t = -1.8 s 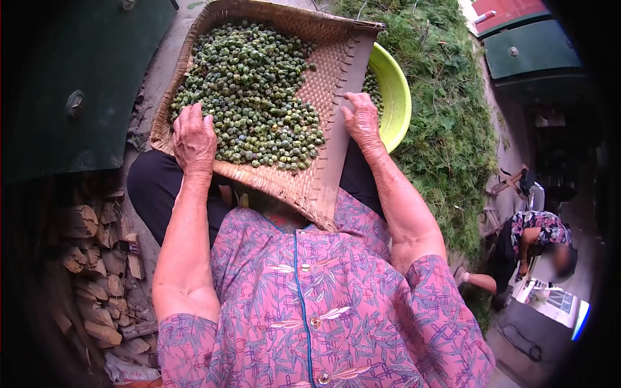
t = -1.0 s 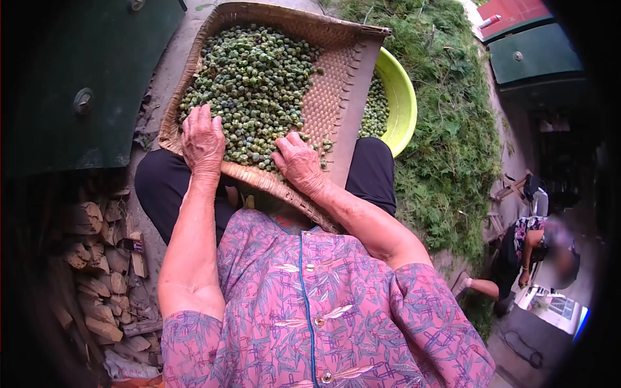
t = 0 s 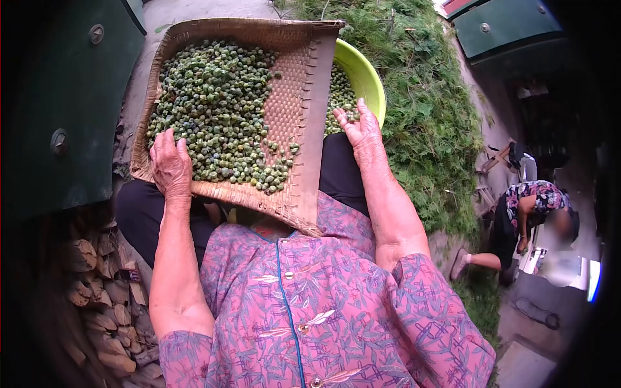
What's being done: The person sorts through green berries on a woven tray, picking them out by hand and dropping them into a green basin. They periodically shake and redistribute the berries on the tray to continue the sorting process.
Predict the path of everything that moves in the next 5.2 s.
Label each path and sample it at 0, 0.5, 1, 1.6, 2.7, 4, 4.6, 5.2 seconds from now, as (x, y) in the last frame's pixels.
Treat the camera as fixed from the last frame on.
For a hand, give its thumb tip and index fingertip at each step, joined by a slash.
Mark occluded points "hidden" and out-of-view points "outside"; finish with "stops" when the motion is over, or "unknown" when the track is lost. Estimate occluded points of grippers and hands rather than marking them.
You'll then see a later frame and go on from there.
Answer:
handful of green berries: hidden hidden hidden (241, 181) (303, 123) hidden hidden hidden
handful of green berries: hidden hidden hidden hidden hidden hidden (249, 172) (261, 147)
right hand: (361, 97)/(356, 101) (296, 128)/(298, 124) (257, 173)/(271, 163) (231, 174)/(240, 169) (315, 106)/(299, 108) (246, 118)/(255, 110) (232, 154)/(233, 152) (268, 118)/(248, 127)

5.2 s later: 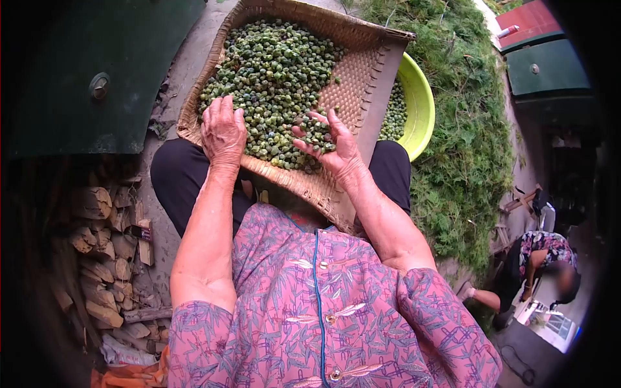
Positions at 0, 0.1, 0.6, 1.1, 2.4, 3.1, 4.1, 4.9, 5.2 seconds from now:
handful of green berries: (318, 137) (322, 135) (396, 119) hidden hidden hidden hidden hidden hidden
right hand: (332, 110)/(309, 114) (330, 112)/(313, 113) (407, 103)/(397, 103) (400, 97)/(396, 97) (330, 152)/(323, 144) (393, 97)/(388, 92) (355, 99)/(354, 92) (316, 106)/(313, 88) (313, 109)/(310, 93)

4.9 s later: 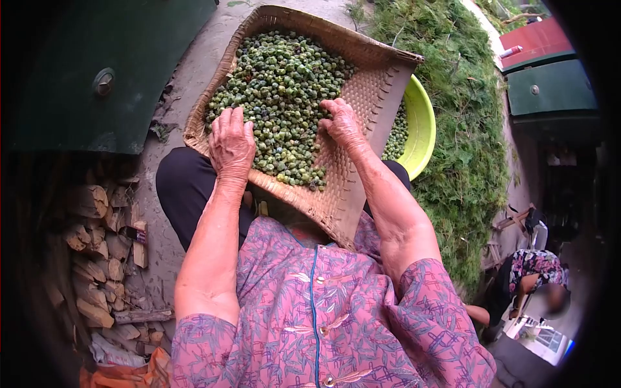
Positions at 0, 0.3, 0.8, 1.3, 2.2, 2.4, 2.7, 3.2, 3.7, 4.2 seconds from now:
handful of green berries: hidden hidden hidden hidden hidden (300, 172) (310, 176) (340, 156) (408, 145) hidden
right hand: (324, 123)/(322, 105) (320, 126)/(319, 110) (325, 125)/(321, 111) (324, 157)/(318, 143) (284, 180)/(295, 162) (287, 178)/(294, 169) (312, 158)/(302, 156) (355, 139)/(339, 138) (424, 136)/(416, 134) (328, 145)/(325, 137)

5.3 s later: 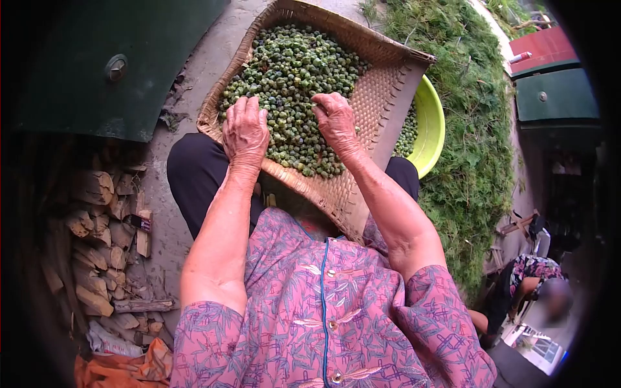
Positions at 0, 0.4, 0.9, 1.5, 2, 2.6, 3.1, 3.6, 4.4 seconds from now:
left hand: (262, 112)/(255, 98) (279, 116)/(276, 106) (280, 128)/(293, 118) (274, 127)/(286, 116) (272, 123)/(280, 113) (270, 120)/(280, 107) (269, 120)/(279, 107) (269, 120)/(278, 107) (296, 135)/(292, 112)
right hand: (313, 108)/(314, 99) (308, 114)/(310, 113) (307, 139)/(310, 137) (315, 166)/(308, 155) (329, 142)/(320, 131) (384, 115)/(382, 108) (359, 107)/(353, 96) (351, 108)/(349, 107) (299, 122)/(297, 124)

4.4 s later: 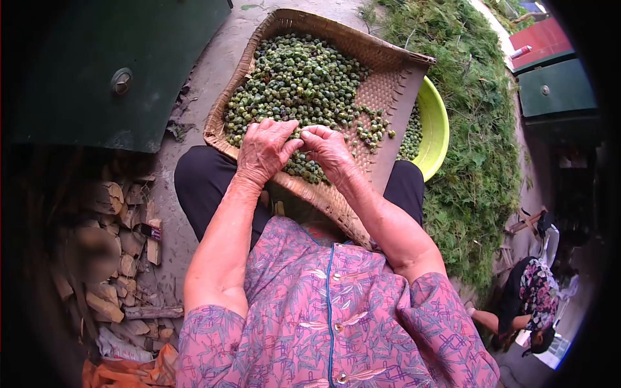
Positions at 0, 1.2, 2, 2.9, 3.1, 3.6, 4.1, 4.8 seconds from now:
left hand: (300, 144)/(295, 122) (285, 134)/(287, 128) (274, 125)/(280, 118) stops
right hand: (303, 131)/(300, 133) (300, 226)/(297, 219) (332, 143)/(322, 132) (348, 73)/(355, 59) (346, 71)/(355, 60) (330, 112)/(335, 109) (334, 184)/(333, 173) (327, 182)/(322, 173)

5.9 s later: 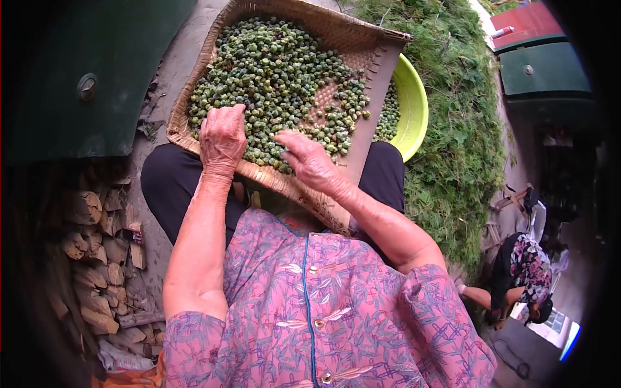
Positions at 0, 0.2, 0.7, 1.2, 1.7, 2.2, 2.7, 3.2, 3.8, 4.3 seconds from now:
woven tray: (290, 104) (290, 104) (290, 104) (290, 104) (290, 104) (291, 104) (286, 97) (293, 77) (286, 77) (287, 73)
left hand: (241, 115)/(242, 108) (241, 115)/(242, 108) (238, 114)/(242, 107) (234, 114)/(238, 103) (229, 112)/(234, 103) (229, 113)/(234, 104) (229, 111)/(230, 102) (258, 108)/(257, 99) (261, 106)/(260, 96) (194, 91)/(203, 86)
right hand: (283, 153)/(277, 137) (276, 161)/(268, 143) (341, 110)/(343, 93) (278, 175)/(270, 162) (354, 144)/(357, 127) (355, 162)/(372, 150) (356, 168)/(349, 162) (372, 127)/(369, 126) (381, 129)/(387, 119) (370, 148)/(372, 137)

